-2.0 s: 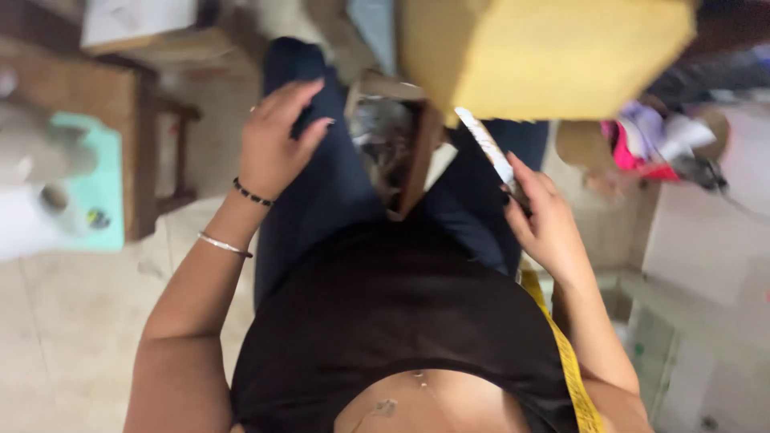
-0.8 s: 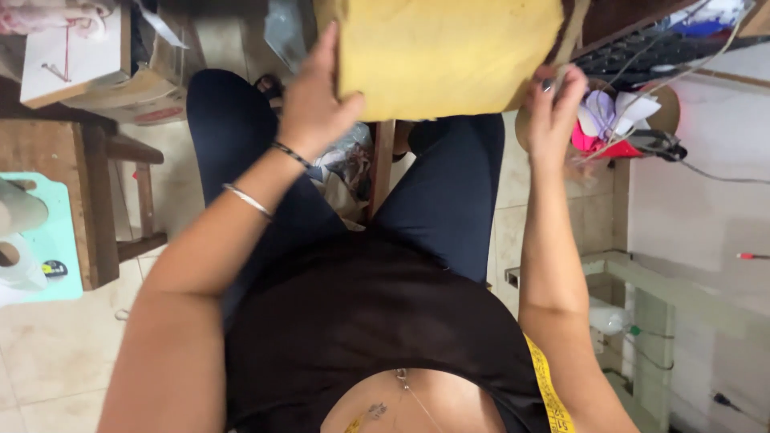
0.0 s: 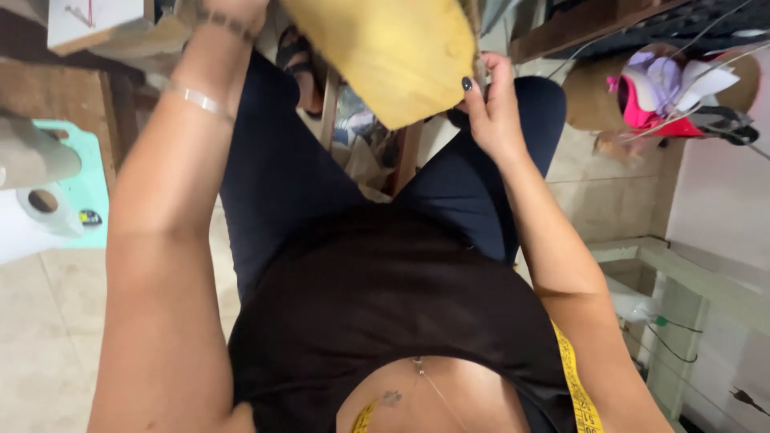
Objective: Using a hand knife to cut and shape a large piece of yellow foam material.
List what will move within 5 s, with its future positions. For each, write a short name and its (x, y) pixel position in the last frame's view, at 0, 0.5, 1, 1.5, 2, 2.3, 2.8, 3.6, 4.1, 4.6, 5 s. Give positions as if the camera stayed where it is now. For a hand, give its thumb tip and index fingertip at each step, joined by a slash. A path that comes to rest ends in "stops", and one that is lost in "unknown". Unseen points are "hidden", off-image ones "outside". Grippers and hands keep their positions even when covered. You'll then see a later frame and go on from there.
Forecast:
yellow foam block: (387, 51) (389, 26) (388, 7) outside outside outside outside (349, 1) outside (331, 13) (327, 9)
hand knife: (480, 66) (491, 38) (501, 13) outside outside outside outside (376, 10) (399, 23) outside (333, 3)
right hand: (466, 79)/(471, 66) (393, 81)/(405, 69) (501, 65)/(508, 34) (404, 15)/outside outside (403, 2)/outside outside (427, 19)/(403, 6) (449, 52)/(427, 31) (459, 22)/(440, 3) (391, 16)/(362, 4)

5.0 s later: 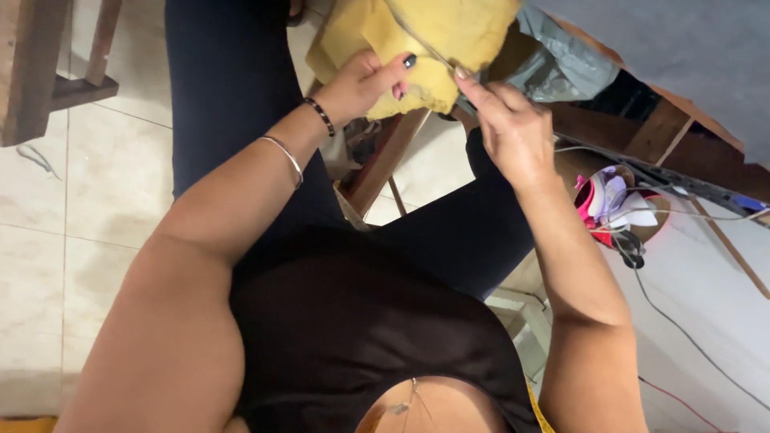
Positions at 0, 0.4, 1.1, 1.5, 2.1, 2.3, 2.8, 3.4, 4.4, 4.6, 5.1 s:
yellow foam block: (415, 42) (411, 47) (405, 43) (407, 42) (477, 68) (443, 63) (450, 70) (428, 76) (417, 82) (411, 81) (411, 86)
hand knife: (431, 51) (420, 38) (421, 51) (418, 56) (553, 73) (465, 98) (476, 131) (441, 100) (439, 116) (426, 110) (435, 127)
left hand: (412, 58)/(402, 103) (403, 58)/(394, 97) (403, 81)/(389, 109) (408, 70)/(392, 108) (512, 88)/(496, 128) (438, 98)/(435, 128) (465, 99)/(478, 100) (414, 105)/(414, 121) (392, 98)/(401, 109) (383, 99)/(387, 121) (370, 107)/(380, 119)
right hand: (479, 96)/(464, 79) (466, 64)/(443, 51) (471, 93)/(453, 73) (465, 105)/(455, 87) (572, 110)/(567, 96) (510, 130)/(497, 114) (487, 136)/(479, 117) (473, 128)/(466, 117) (480, 156)/(469, 140) (469, 137)/(454, 126) (482, 155)/(457, 143)

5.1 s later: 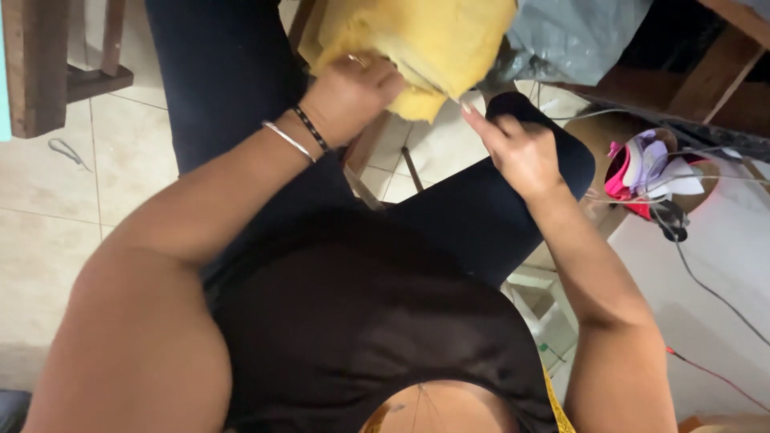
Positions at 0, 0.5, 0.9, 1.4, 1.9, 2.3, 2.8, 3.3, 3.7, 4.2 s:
yellow foam block: (411, 46) (405, 41) (400, 37) (390, 28) (385, 30) (402, 49) (384, 44) (344, 59) (370, 59) (363, 71)
hand knife: (440, 90) (431, 80) (360, 27) (348, 34) (355, 44) (460, 108) (457, 43) (464, 99) (470, 141) (431, 94)
left hand: (368, 73)/(380, 85) (365, 75)/(379, 80) (369, 81)/(376, 85) (362, 88)/(373, 86) (345, 81)/(350, 85) (339, 85)/(357, 91) (367, 96)/(370, 86) (429, 76)/(438, 67) (385, 96)/(391, 92) (366, 74)/(373, 91)
right hand: (494, 118)/(465, 106) (486, 116)/(462, 104) (417, 65)/(383, 42) (415, 72)/(368, 44) (421, 77)/(385, 55) (517, 154)/(504, 135) (443, 55)/(462, 7) (466, 23)/(481, 38) (461, 151)/(463, 131) (455, 120)/(465, 112)

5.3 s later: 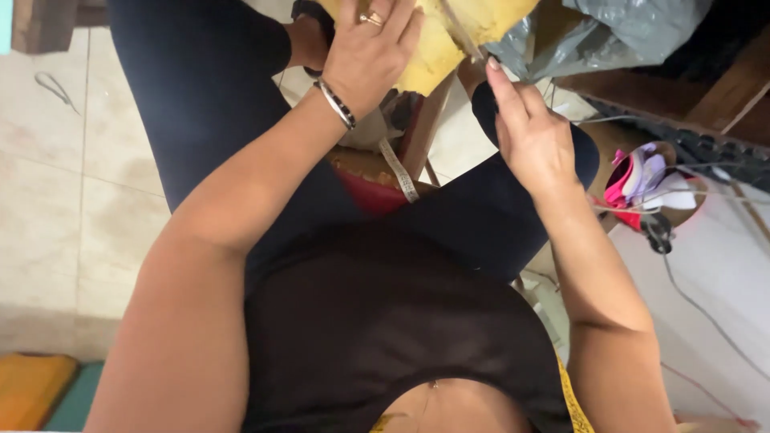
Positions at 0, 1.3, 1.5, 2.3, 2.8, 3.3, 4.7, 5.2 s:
yellow foam block: (439, 30) (429, 42) (431, 38) (412, 29) (423, 32) (462, 56) (445, 45) (454, 51)
hand knife: (467, 42) (457, 68) (420, 43) (387, 21) (448, 79) (448, 111) (405, 50) (454, 97)
left hand: (391, 23)/(415, 8) (384, 54)/(402, 30) (376, 45)/(384, 38) (370, 65)/(377, 66) (361, 65)/(372, 53) (414, 46)/(382, 40) (394, 53)/(380, 58) (393, 48)/(376, 39)
right hand: (511, 109)/(494, 71) (513, 130)/(486, 100) (469, 84)/(439, 60) (441, 60)/(395, 26) (509, 137)/(481, 109) (474, 155)/(460, 128) (455, 89)/(416, 62) (494, 144)/(476, 119)

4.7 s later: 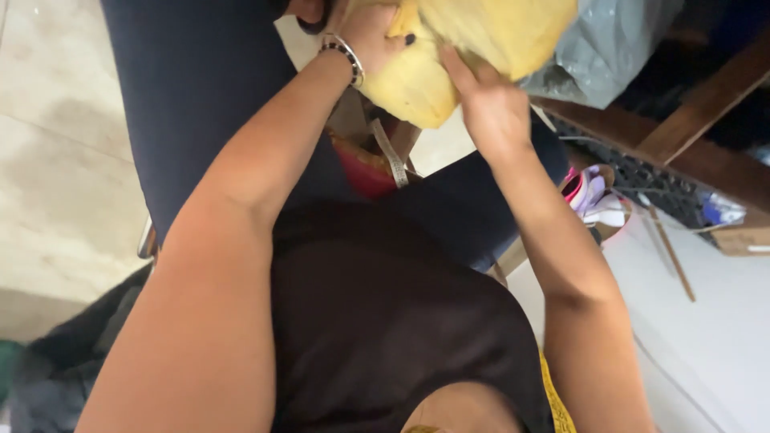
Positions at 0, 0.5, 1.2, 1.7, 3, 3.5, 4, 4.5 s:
yellow foam block: (460, 42) (463, 50) (440, 45) (409, 34) (426, 37) (428, 44) (449, 54) (453, 49)
hand knife: (436, 36) (466, 95) (476, 92) (429, 36) (440, 37) (430, 43) (453, 88) (451, 72)
left hand: (408, 39)/(392, 41) (406, 34)/(389, 21) (404, 77)/(426, 57) (386, 73)/(407, 55) (397, 31)/outside (390, 42)/(360, 10) (385, 54)/(363, 3) (403, 62)/(371, 18)
right hand: (474, 87)/(447, 50) (496, 147)/(485, 119) (499, 140)/(493, 113) (453, 86)/(443, 58) (477, 89)/(461, 58) (469, 90)/(447, 56) (483, 136)/(462, 105) (482, 126)/(468, 92)

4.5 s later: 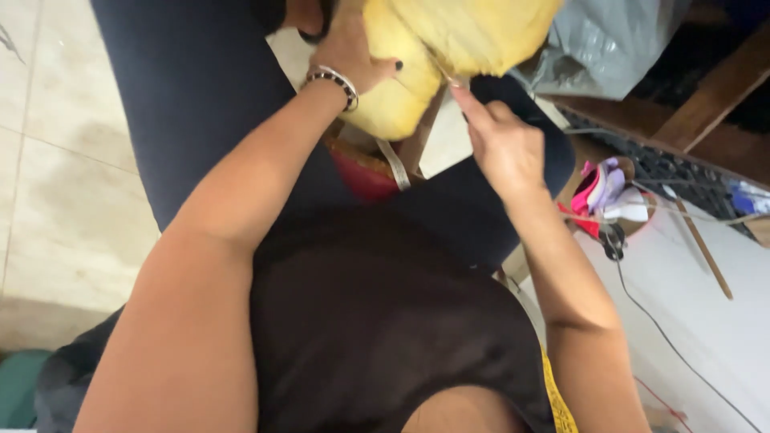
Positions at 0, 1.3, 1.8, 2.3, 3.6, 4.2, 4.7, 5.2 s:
yellow foam block: (445, 46) (462, 39) (451, 26) (457, 40) (372, 35) outside (368, 13) (357, 22)
hand knife: (443, 70) (394, 47) (404, 58) (421, 60) (442, 64) (423, 27) (386, 29) (396, 61)
left hand: (396, 63)/(361, 23) (402, 68)/(400, 56) (379, 70)/(399, 47) (378, 48)/(387, 38) (373, 64)/(387, 54) (334, 10)/outside (338, 40)/(346, 42) (322, 40)/(331, 36)
right hand: (479, 121)/(460, 88) (448, 95)/(415, 63) (447, 89)/(410, 60) (462, 105)/(433, 71) (477, 120)/(460, 87) (451, 77)/(441, 47) (426, 77)/(396, 40) (438, 126)/(416, 88)

